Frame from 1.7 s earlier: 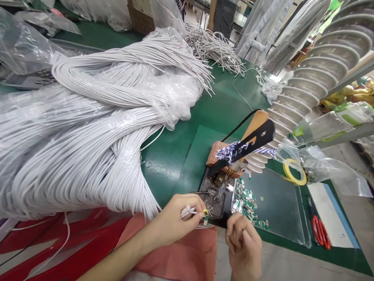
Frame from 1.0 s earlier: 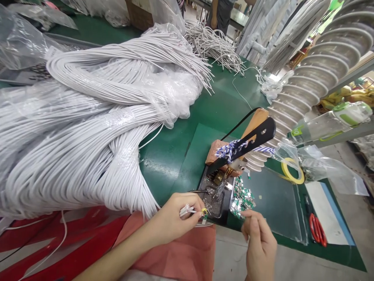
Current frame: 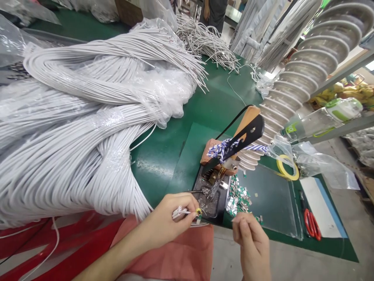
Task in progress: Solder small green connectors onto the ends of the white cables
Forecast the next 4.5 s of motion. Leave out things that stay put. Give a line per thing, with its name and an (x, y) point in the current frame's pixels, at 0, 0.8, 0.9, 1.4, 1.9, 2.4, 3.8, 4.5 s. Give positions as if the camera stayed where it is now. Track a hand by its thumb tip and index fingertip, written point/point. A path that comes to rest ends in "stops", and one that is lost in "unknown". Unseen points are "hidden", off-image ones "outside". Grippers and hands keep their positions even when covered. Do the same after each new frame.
bunch of white cable ends: (178, 213) (186, 203) (185, 203) (182, 202) (182, 207) (183, 213) (171, 224) (184, 249)
small green connector: (198, 220) (204, 210) (204, 210) (202, 211) (205, 208) (205, 209) (197, 218) hidden
left hand: (192, 213)/(191, 224) (199, 206)/(197, 214) (200, 205)/(197, 214) (200, 205)/(195, 214) (201, 208)/(199, 219) (201, 209)/(197, 222) (194, 217)/(187, 234) (209, 251)/(202, 267)
right hand: (242, 219)/(233, 223) (212, 211)/(210, 218) (213, 211)/(211, 217) (211, 212)/(209, 220) (208, 210)/(205, 211) (214, 211)/(216, 215) (202, 224)/(202, 227) (208, 256)/(205, 253)

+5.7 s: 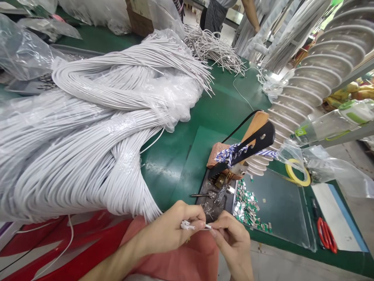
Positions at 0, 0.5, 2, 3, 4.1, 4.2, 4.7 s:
bunch of white cable ends: (187, 225) (187, 222) (189, 221) (189, 222) (188, 217) (189, 218) (192, 215)
small green connector: hidden hidden (249, 210) (249, 210) (209, 222) (210, 221) (212, 215)
left hand: (203, 224)/(199, 235) (206, 223)/(202, 232) (207, 224)/(209, 230) (206, 222)/(206, 231) (203, 215)/(200, 225) (203, 215)/(201, 225) (205, 209)/(204, 219)
right hand: (210, 229)/(208, 234) (211, 231)/(208, 238) (251, 211)/(251, 217) (250, 217)/(247, 212) (219, 220)/(214, 220) (223, 220)/(215, 223) (218, 214)/(217, 219)

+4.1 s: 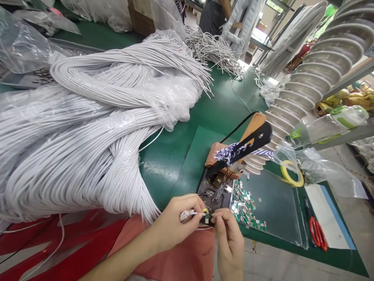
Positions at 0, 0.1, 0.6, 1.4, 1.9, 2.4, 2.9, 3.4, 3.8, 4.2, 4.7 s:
small green connector: (207, 219) (207, 218) (209, 212) (209, 212) (208, 212) (210, 210) (209, 212) (209, 211) (208, 207) stops
left hand: (201, 213)/(198, 223) (201, 213)/(199, 223) (203, 207)/(202, 217) (201, 207)/(201, 217) (203, 209)/(203, 219) (203, 212)/(201, 227) (203, 211)/(203, 224) (204, 213)/(206, 223) (202, 208)/(200, 219) (204, 206)/(203, 219) (204, 207)/(204, 218)
right hand: (216, 217)/(211, 218) (220, 218)/(213, 221) (216, 212)/(214, 217) (218, 212)/(216, 218) (212, 211)/(210, 213) (213, 213)/(215, 213) (213, 215)/(213, 211) (214, 213)/(214, 210) (220, 215)/(215, 215) (213, 213)/(211, 217) (213, 213)/(212, 217)

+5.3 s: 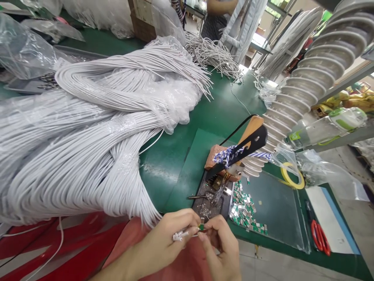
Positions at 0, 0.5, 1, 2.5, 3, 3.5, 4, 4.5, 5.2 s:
bunch of white cable ends: (179, 236) (174, 246) (188, 255) (183, 223) (183, 224) (184, 224) (183, 224) (181, 222) (188, 216)
small green connector: hidden hidden hidden hidden (244, 216) (248, 212) (208, 221) (206, 222) (208, 218)
left hand: (196, 227)/(195, 241) (195, 234)/(196, 252) unknown
right hand: (202, 233)/(203, 235) (228, 268)/(228, 273) (193, 256)/(191, 263) (207, 231)/(202, 240) (246, 219)/(244, 219) (251, 215)/(250, 217) (210, 225)/(208, 224) (209, 222)/(207, 216) (223, 220)/(217, 221)

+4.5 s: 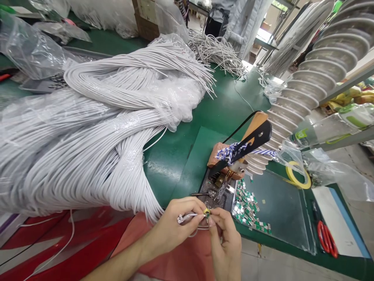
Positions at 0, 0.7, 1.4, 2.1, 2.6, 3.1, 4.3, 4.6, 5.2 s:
bunch of white cable ends: (184, 218) (190, 212) (193, 209) (191, 209) (193, 210) (191, 208) (190, 209) (188, 208) (191, 214)
small green connector: (208, 219) (210, 214) (213, 213) (211, 212) (212, 212) (211, 211) (210, 212) (210, 211) (210, 208)
left hand: (202, 215)/(205, 225) (205, 210)/(205, 221) (207, 206)/(207, 217) (205, 208)/(204, 217) (205, 207)/(205, 216) (204, 206)/(205, 216) (204, 208)/(203, 218) (205, 207)/(205, 217) (205, 208)/(204, 222)
right hand: (211, 219)/(210, 213) (225, 217)/(220, 218) (217, 213)/(216, 218) (212, 212)/(211, 222) (215, 211)/(213, 221) (213, 212)/(212, 223) (212, 213)/(212, 223) (213, 211)/(211, 218) (214, 211)/(216, 212)

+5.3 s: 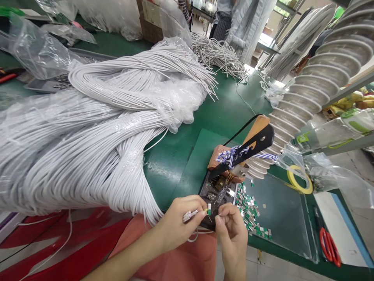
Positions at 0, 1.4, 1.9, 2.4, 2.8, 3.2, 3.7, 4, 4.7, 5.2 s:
bunch of white cable ends: (189, 215) (181, 237) (193, 255) (201, 272) (189, 257) (187, 218) (184, 219) (183, 217) (183, 217) (185, 219)
small green connector: (209, 212) (206, 235) hidden hidden hidden hidden hidden hidden hidden hidden
left hand: (204, 210)/(202, 225) (203, 233)/(198, 251) (214, 253)/(200, 274) outside (212, 262)/(205, 280) (204, 216)/(199, 228) (203, 224)/(205, 230) (206, 223)/(204, 226) (203, 221)/(201, 229) (202, 221)/(203, 231)
right hand: (218, 215)/(220, 220) (211, 240)/(211, 242) unknown

